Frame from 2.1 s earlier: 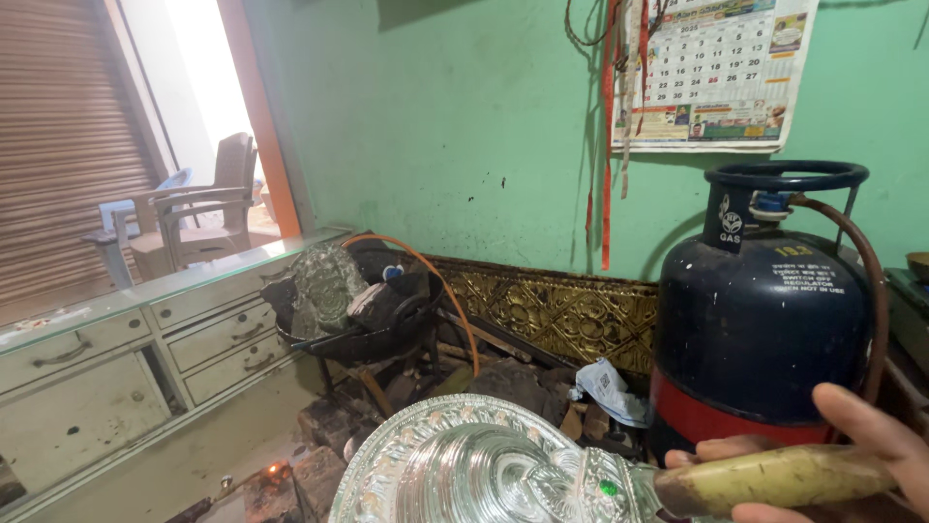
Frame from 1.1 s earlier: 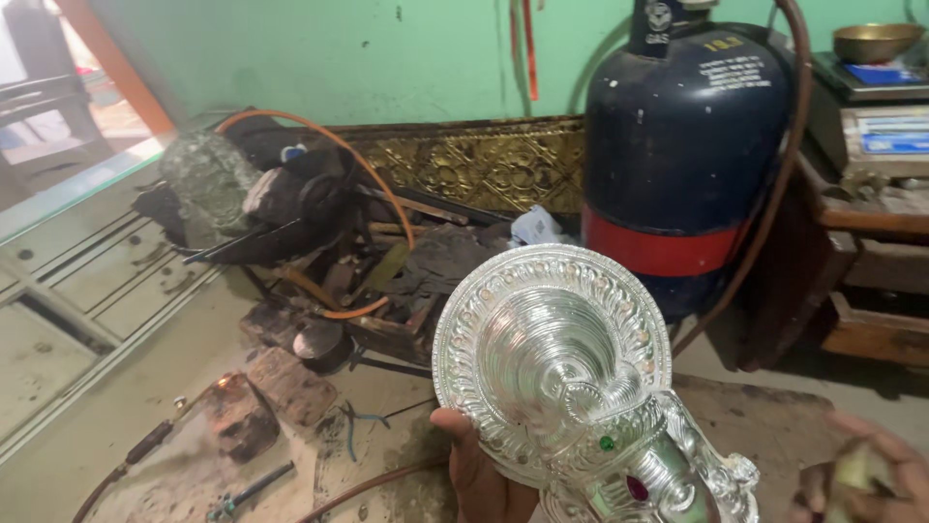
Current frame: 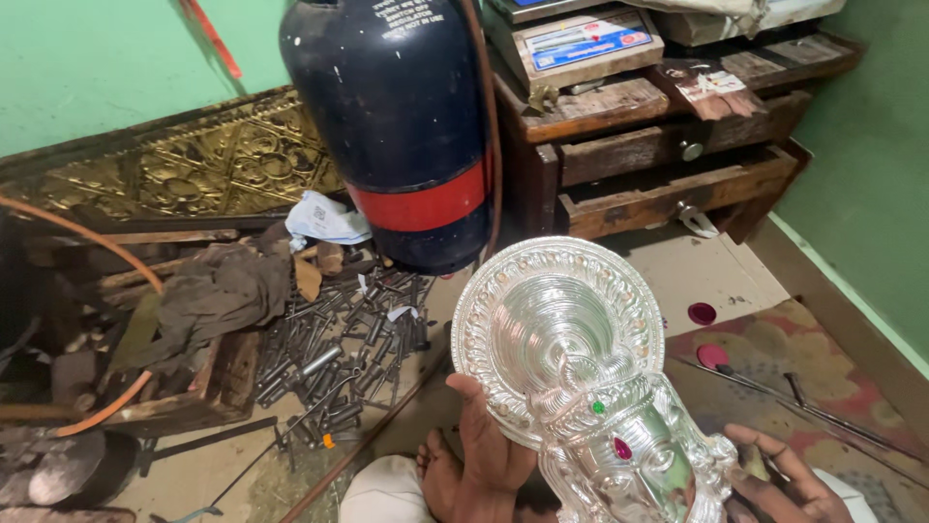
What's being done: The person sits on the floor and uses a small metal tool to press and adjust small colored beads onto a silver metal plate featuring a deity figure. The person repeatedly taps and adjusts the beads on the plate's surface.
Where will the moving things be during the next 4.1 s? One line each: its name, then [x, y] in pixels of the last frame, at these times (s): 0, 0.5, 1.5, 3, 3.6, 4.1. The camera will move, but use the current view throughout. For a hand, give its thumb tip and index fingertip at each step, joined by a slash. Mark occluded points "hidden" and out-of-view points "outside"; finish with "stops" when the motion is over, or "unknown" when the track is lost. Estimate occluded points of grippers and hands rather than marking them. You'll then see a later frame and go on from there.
silver deity face plate: [584, 385] [587, 381] [619, 436] [613, 417] stops
stubby yellowish tool: [752, 463] [780, 464] outside [654, 401] [662, 404] [664, 405]
left hand: [499, 396]/[514, 357] [472, 390]/[513, 366] [524, 391]/[577, 387] [529, 379]/[564, 379] [530, 381]/[559, 392] [529, 381]/[561, 394]
right hand: [744, 488]/[740, 445] [768, 493]/[759, 439] outside/[726, 513] [625, 411]/[625, 413] [632, 409]/[634, 414] [636, 417]/[636, 414]

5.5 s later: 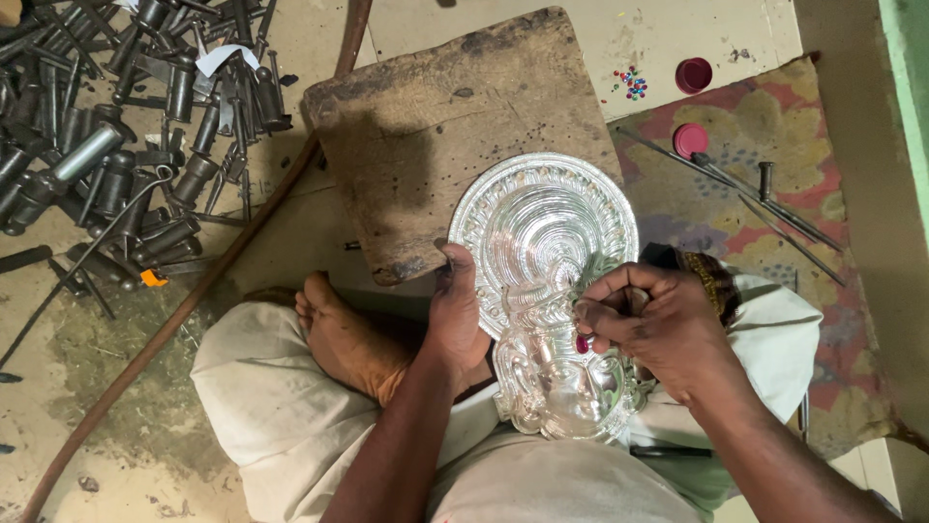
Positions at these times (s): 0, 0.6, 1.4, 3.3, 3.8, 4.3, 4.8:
silver deity face plate: [556, 295] [555, 289] [463, 313] [476, 299] [493, 303] [520, 320] [547, 300]
slim flat metal file: [737, 185] [737, 185] [737, 185] [737, 185] [737, 185] [737, 185] [699, 195]
left hand: [449, 249]/[485, 246] [452, 244]/[465, 254] [515, 299]/[476, 265] [420, 301]/[370, 267] [378, 307]/[322, 272] [409, 339]/[380, 306] [510, 330]/[516, 302]
right hand: [582, 315]/[587, 305] [588, 318]/[591, 299] [703, 367]/[700, 347] [874, 419]/[878, 407] outside/[731, 506] [712, 209]/[703, 187] [689, 157]/[697, 144]

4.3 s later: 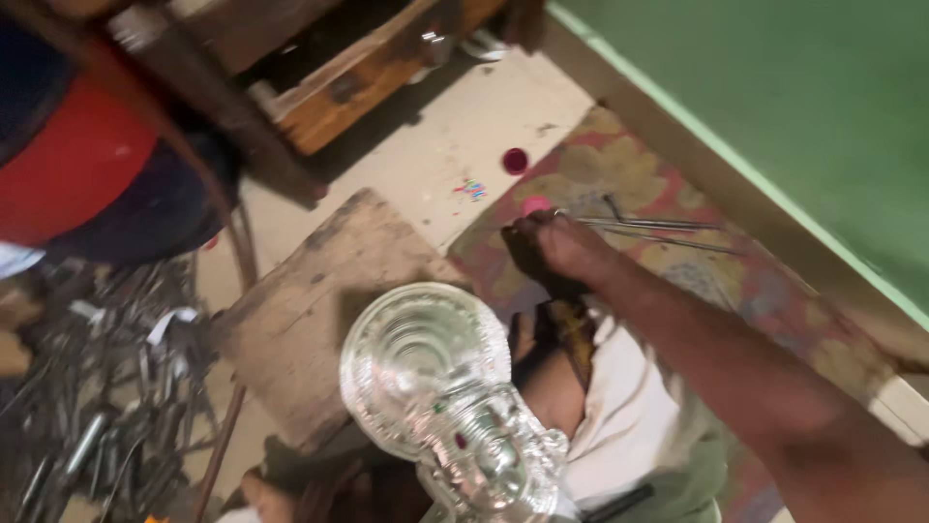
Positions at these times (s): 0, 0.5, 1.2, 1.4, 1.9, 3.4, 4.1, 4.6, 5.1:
silver deity face plate: [447, 404] [361, 397] [347, 403] [351, 401] stops
slim flat metal file: [598, 221] [514, 240] [410, 393] [412, 389] [409, 384] hidden [403, 376] [413, 383] [458, 342]
left hand: [353, 469]/[311, 452] [351, 433]/[338, 411] [363, 426]/[358, 409] [366, 423]/[360, 406] [370, 426]/[365, 403] [367, 424]/[364, 407] [368, 419]/[363, 402] [367, 422]/[363, 408] [361, 412]/[353, 401]
right hand: [539, 241]/[525, 228] [491, 218]/[493, 205] [436, 428]/[410, 413] [437, 426]/[410, 408] [437, 427]/[408, 406] [446, 384]/[427, 355] [441, 418]/[409, 403] [429, 420]/[404, 403] [469, 380]/[456, 350]

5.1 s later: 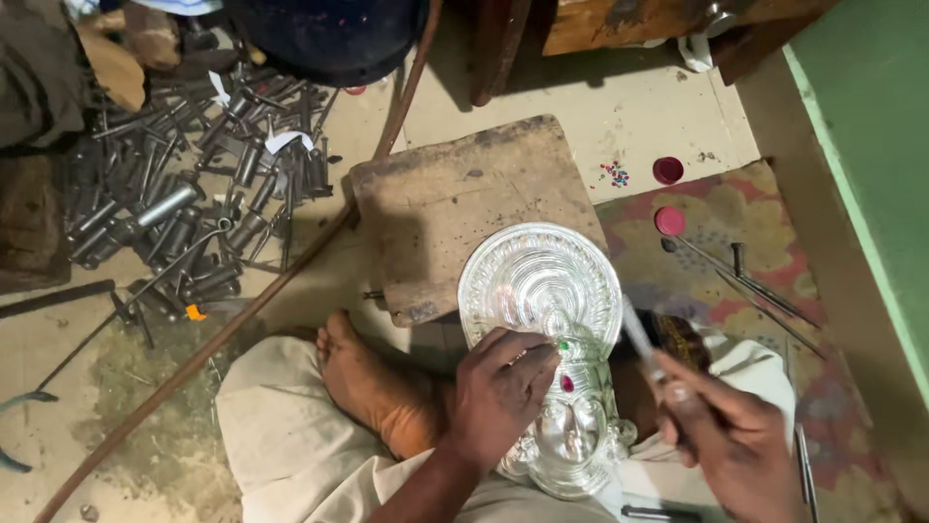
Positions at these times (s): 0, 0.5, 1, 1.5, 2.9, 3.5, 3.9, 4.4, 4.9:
silver deity face plate: [552, 341] [568, 336] [571, 337] [569, 332] [569, 332] [567, 334] [568, 342] [565, 338] [561, 338]
slim flat metal file: [640, 341] [567, 367] [572, 373] [567, 373] [568, 372] [568, 381] [577, 380] [565, 367] [579, 348]
right hand: [661, 387]/[652, 351] [596, 403]/[579, 376] [594, 403]/[581, 370] [593, 408]/[580, 371] [601, 404]/[582, 376] [598, 415]/[581, 382] [601, 403]/[581, 373] [595, 389]/[577, 363] [606, 367]/[586, 342]

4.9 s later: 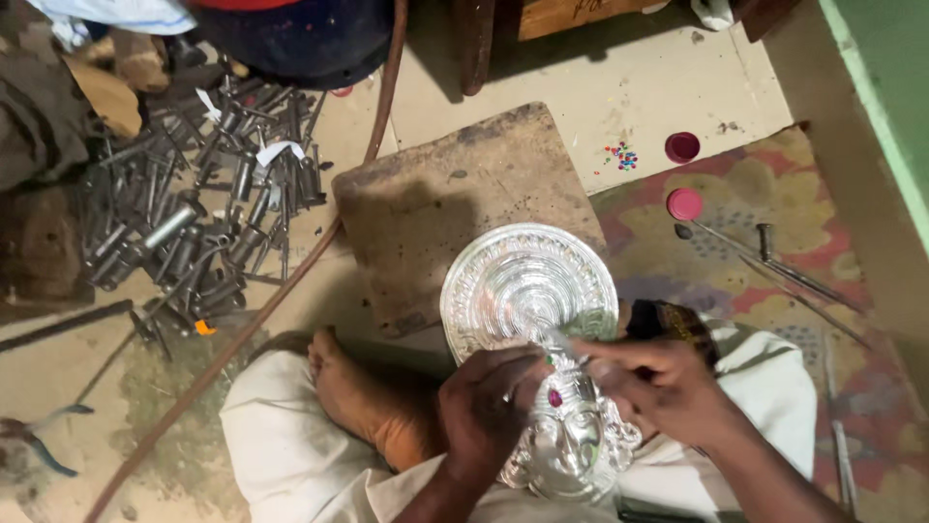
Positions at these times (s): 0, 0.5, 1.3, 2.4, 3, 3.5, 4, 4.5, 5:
silver deity face plate: [543, 346] [529, 343] [526, 336] [534, 351] [531, 336] [530, 351] [552, 355] [538, 371] [497, 254]
slim flat metal file: [573, 352] [555, 362] [544, 331] [579, 337] [551, 332] [709, 292] [679, 424] [667, 399] [609, 157]
left hand: [540, 371]/[537, 355] [530, 365]/[526, 353] [528, 373]/[533, 358] [528, 373]/[533, 361] [530, 373]/[536, 360] [529, 366]/[529, 359] [523, 242]/[518, 199] [462, 253]/[471, 244] [364, 259]/[385, 260]
right hand: [601, 371]/[581, 345] [592, 410]/[575, 375] [592, 401]/[574, 370] [614, 393]/[598, 354] [587, 408]/[571, 369] [732, 374]/[730, 335] [680, 460]/[674, 457] [661, 412]/[646, 417] [604, 158]/[599, 165]

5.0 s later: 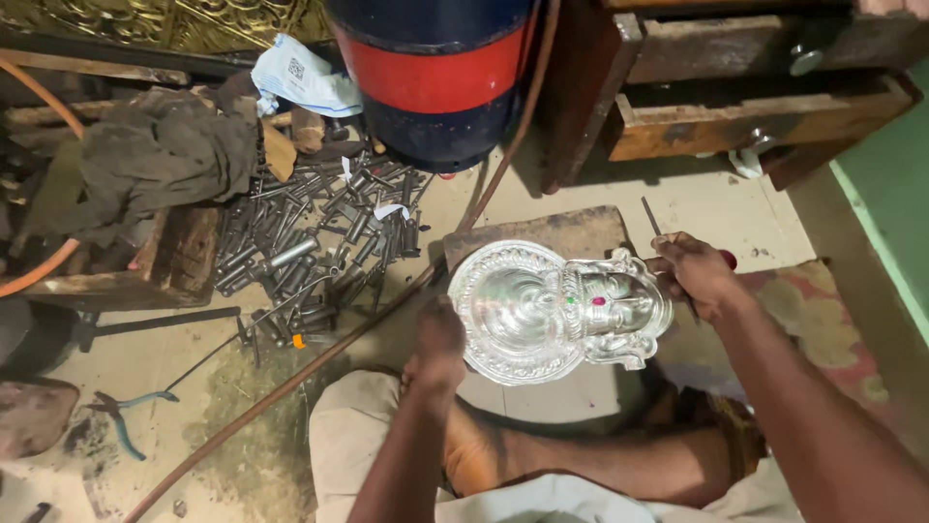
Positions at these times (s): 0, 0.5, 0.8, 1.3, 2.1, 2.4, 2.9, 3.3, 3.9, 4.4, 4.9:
silver deity face plate: [559, 309] [553, 302] [545, 284] [547, 280] [541, 280] [547, 285] stops
slim flat metal file: [660, 244] [683, 211] [642, 237] [568, 283] [567, 280] [574, 290] [593, 288] [580, 280] [570, 279] [575, 282] [596, 281]
left hand: [443, 297]/[457, 303] [449, 315]/[452, 309] [542, 295]/[534, 278] [551, 291]/[558, 284] stops
right hand: [656, 244]/[651, 249] [680, 223]/[672, 225] [635, 326]/[630, 300] [596, 330]/[586, 311] [594, 322]/[585, 311] [596, 325]/[584, 310] [607, 317]/[604, 300] [604, 324]/[598, 307] [606, 325]/[584, 296] [604, 327]/[585, 297] [614, 320]/[615, 324]

